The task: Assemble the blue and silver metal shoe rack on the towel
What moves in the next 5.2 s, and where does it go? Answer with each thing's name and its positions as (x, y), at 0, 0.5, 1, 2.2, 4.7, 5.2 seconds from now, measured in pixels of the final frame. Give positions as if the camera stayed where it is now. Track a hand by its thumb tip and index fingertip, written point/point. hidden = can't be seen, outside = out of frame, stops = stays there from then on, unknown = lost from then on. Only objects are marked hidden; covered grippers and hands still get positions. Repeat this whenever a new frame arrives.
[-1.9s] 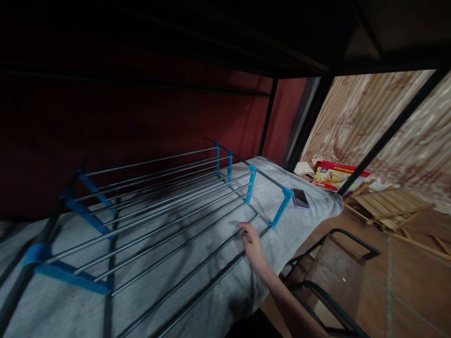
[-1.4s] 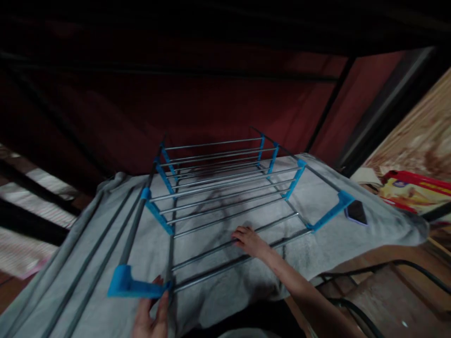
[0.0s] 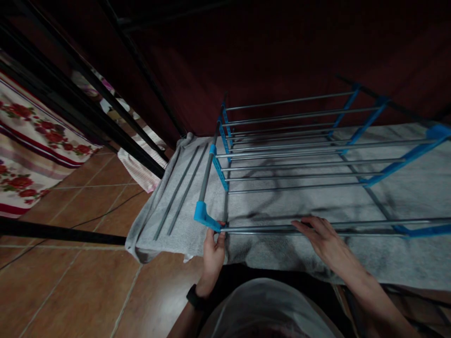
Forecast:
blue and silver metal shoe rack: (296, 164) (295, 164) (294, 165) (294, 164) (279, 148) (281, 149)
silver metal rod: (310, 225) (309, 225) (309, 226) (311, 228) (300, 209) (302, 209)
left hand: (223, 231)/(222, 225) (223, 231)/(222, 225) (223, 231)/(222, 225) (223, 231)/(222, 225) (435, 232)/(435, 225) (432, 227)/(416, 221)

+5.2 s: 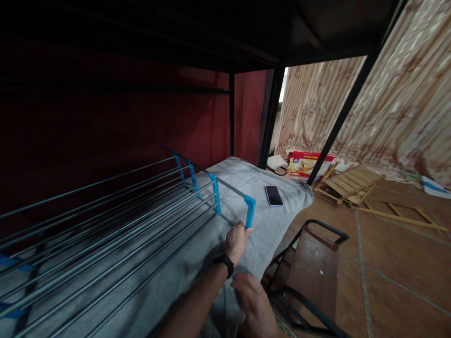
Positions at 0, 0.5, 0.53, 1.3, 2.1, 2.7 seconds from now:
blue and silver metal shoe rack: (137, 230) (138, 231) (138, 231) (138, 230) (141, 239) (138, 246)
silver metal rod: (176, 296) (176, 298) (176, 298) (174, 302) (191, 303) (192, 306)
left hand: (250, 229)/(246, 229) (249, 229)/(246, 231) (249, 229)/(246, 231) (249, 230)/(247, 230) (236, 254)/(234, 240) (203, 294)/(210, 273)
right hand: (238, 295)/(229, 286) (257, 244)/(252, 233) (257, 244)/(253, 233) (258, 248)/(253, 239) (257, 245)/(256, 231) (254, 239)/(251, 224)

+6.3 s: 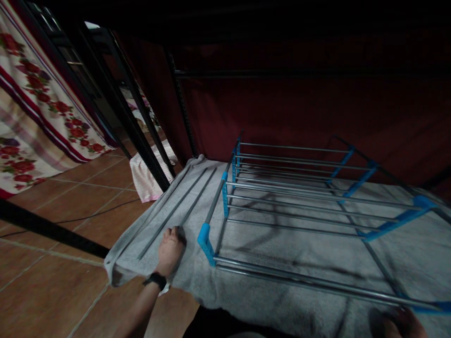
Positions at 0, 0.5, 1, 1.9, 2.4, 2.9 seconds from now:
silver metal rod: (197, 199) (136, 160) (319, 285) (307, 296) (307, 294) (292, 288)
left hand: (179, 236)/(181, 231) (157, 261)/(161, 277) (195, 312)/(195, 311) (241, 295)/(247, 290) (237, 291)/(246, 286) (234, 287)/(239, 279)

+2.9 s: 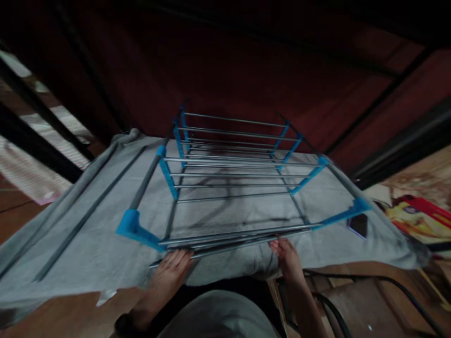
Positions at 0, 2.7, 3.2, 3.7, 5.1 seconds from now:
silver metal rod: (240, 245) (243, 238) (246, 243) (250, 229) (240, 232)
right hand: (278, 238)/(278, 241) (306, 229)/(294, 239) (232, 237)/(223, 231) unknown

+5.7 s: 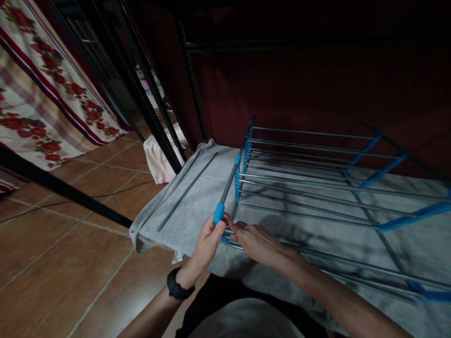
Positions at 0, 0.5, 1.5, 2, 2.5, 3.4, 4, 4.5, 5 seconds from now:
silver metal rod: (310, 253) (311, 254) (312, 254) (312, 254) (312, 254) (299, 259) (301, 256) (309, 252) (310, 252)
right hand: (231, 238)/(223, 228) (231, 239)/(226, 233) (234, 239)/(228, 236) (234, 238)/(228, 235) (234, 237)/(230, 237) (324, 277)/(320, 274) (352, 278)/(356, 279) (400, 278)/(395, 273) (446, 286)/(438, 287)

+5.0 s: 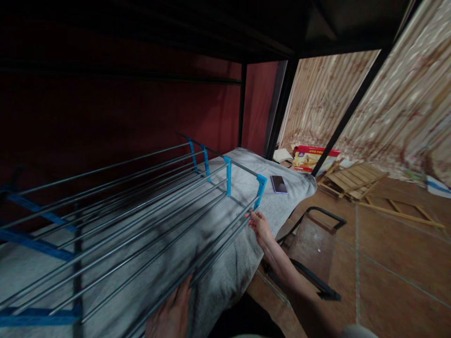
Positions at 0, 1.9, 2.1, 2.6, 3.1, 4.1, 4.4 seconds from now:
blue and silver metal shoe rack: (156, 222) (161, 212) (162, 212) (159, 220) (156, 228) stops
silver metal rod: (195, 274) (205, 254) (206, 255) (208, 255) (199, 266) (203, 277) (196, 281)
left hand: (181, 298)/(190, 278) (235, 229)/(240, 219) (236, 228)/(240, 219) (235, 231)/(240, 221) (228, 242)/(233, 235) outside outside
right hand: (250, 212)/(251, 213) (260, 191)/(253, 200) (259, 191)/(254, 200) unknown

